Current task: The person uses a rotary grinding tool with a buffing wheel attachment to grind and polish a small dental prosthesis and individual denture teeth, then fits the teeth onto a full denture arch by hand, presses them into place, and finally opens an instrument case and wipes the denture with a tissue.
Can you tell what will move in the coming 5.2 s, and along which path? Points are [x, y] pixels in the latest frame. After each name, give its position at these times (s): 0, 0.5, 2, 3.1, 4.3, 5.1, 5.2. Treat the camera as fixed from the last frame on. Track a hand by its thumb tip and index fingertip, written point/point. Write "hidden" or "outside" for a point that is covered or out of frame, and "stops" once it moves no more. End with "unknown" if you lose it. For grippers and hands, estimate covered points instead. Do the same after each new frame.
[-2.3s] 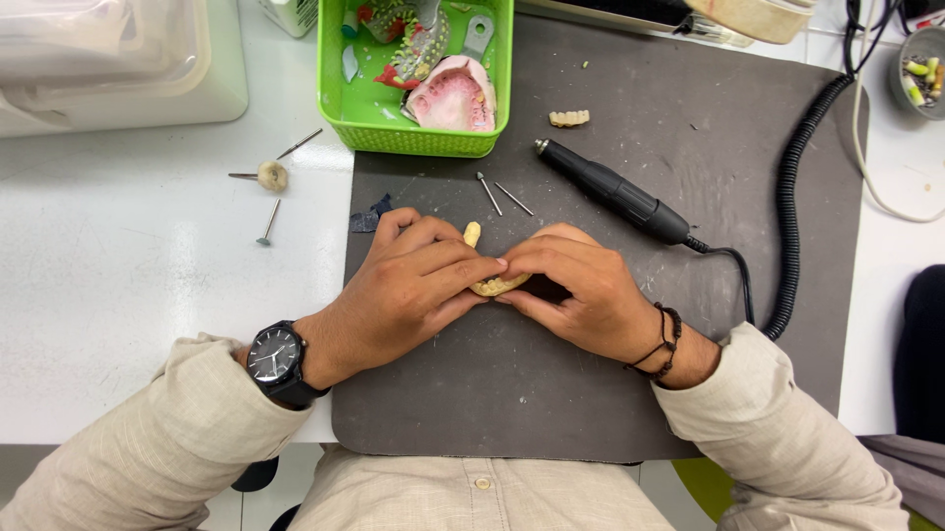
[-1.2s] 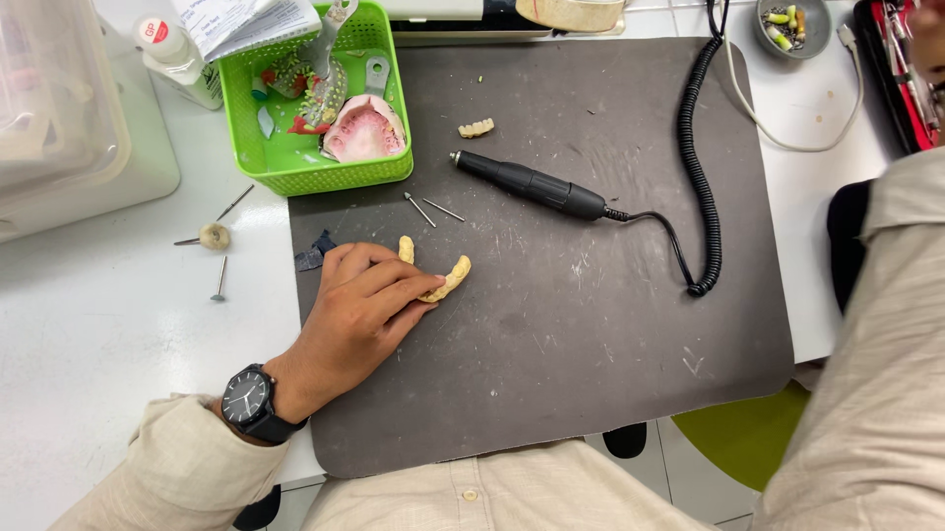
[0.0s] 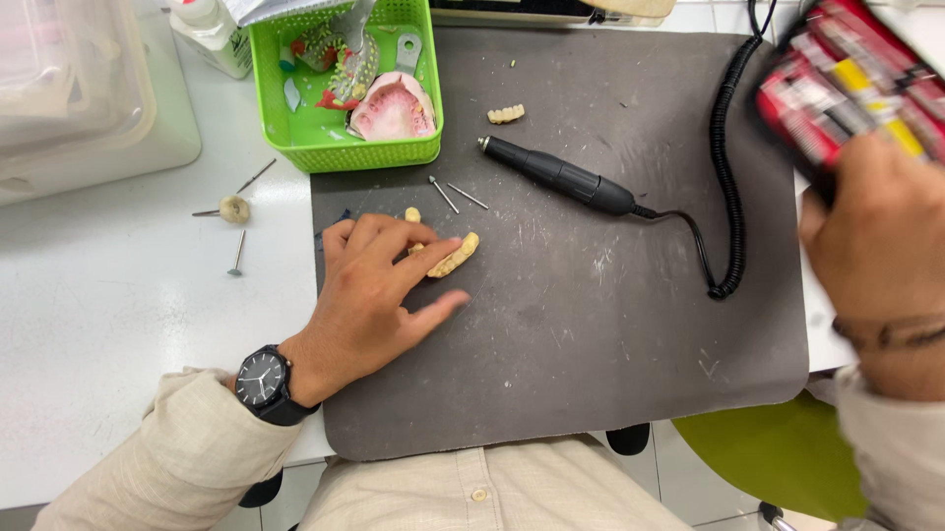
black instrument case with red lining: [856, 91] [471, 265] [465, 225] [449, 218] [441, 194] [457, 215] [459, 216]
slim metal wax carver: hidden hidden [466, 187] [455, 180] [554, 144] [462, 193] [467, 199]
left hand: [450, 304]/[455, 249] [388, 229]/[416, 210] [333, 204]/[379, 190] [329, 203]/[373, 184] [297, 191]/[349, 169] [313, 202]/[375, 181] [313, 198]/[375, 180]
right hand: [805, 204]/[837, 204] [491, 359]/[486, 345] [598, 198]/[599, 177] [561, 197]/[571, 177] [674, 119]/[683, 105] [578, 195]/[591, 191] [577, 196]/[589, 190]

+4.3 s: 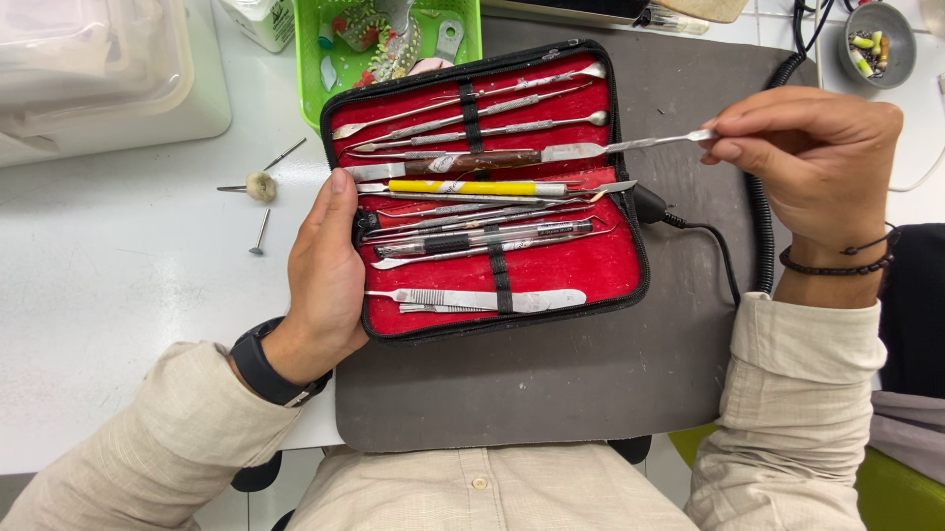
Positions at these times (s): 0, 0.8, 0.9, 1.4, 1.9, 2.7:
black instrument case with red lining: [484, 192] [503, 214] [504, 215] [506, 226] [512, 213] hidden
slim metal wax carver: [598, 149] [501, 192] [506, 199] [433, 235] [376, 219] [117, 249]
left hand: [333, 177]/[385, 158] [351, 190]/[412, 173] [351, 185]/[411, 172] [348, 188]/[412, 181] [276, 159]/[371, 151] outside/[88, 194]
right hand: [727, 133]/[739, 119] [623, 203]/[637, 200] [624, 205]/[637, 199] [629, 162]/[649, 126] [628, 167]/[599, 146] outside

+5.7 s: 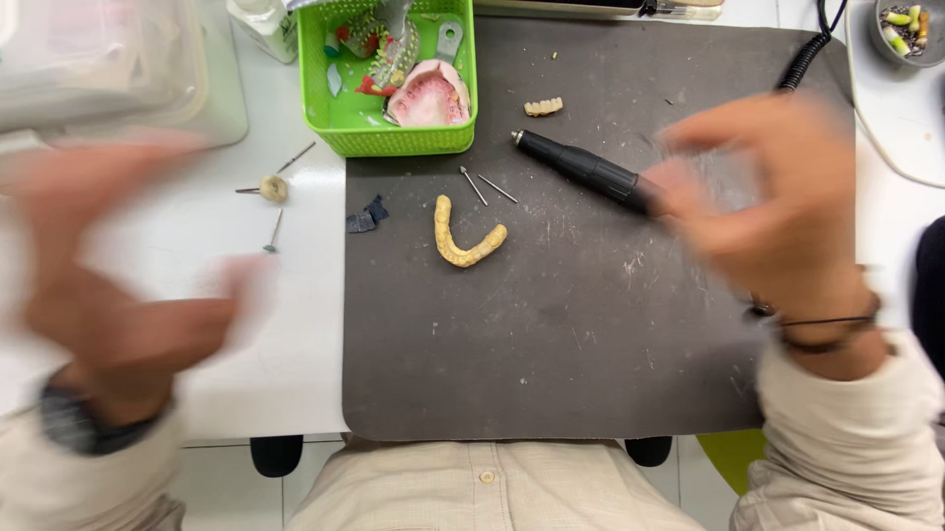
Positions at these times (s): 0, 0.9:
right hand: [657, 172]/[680, 134] [568, 179]/[583, 129]

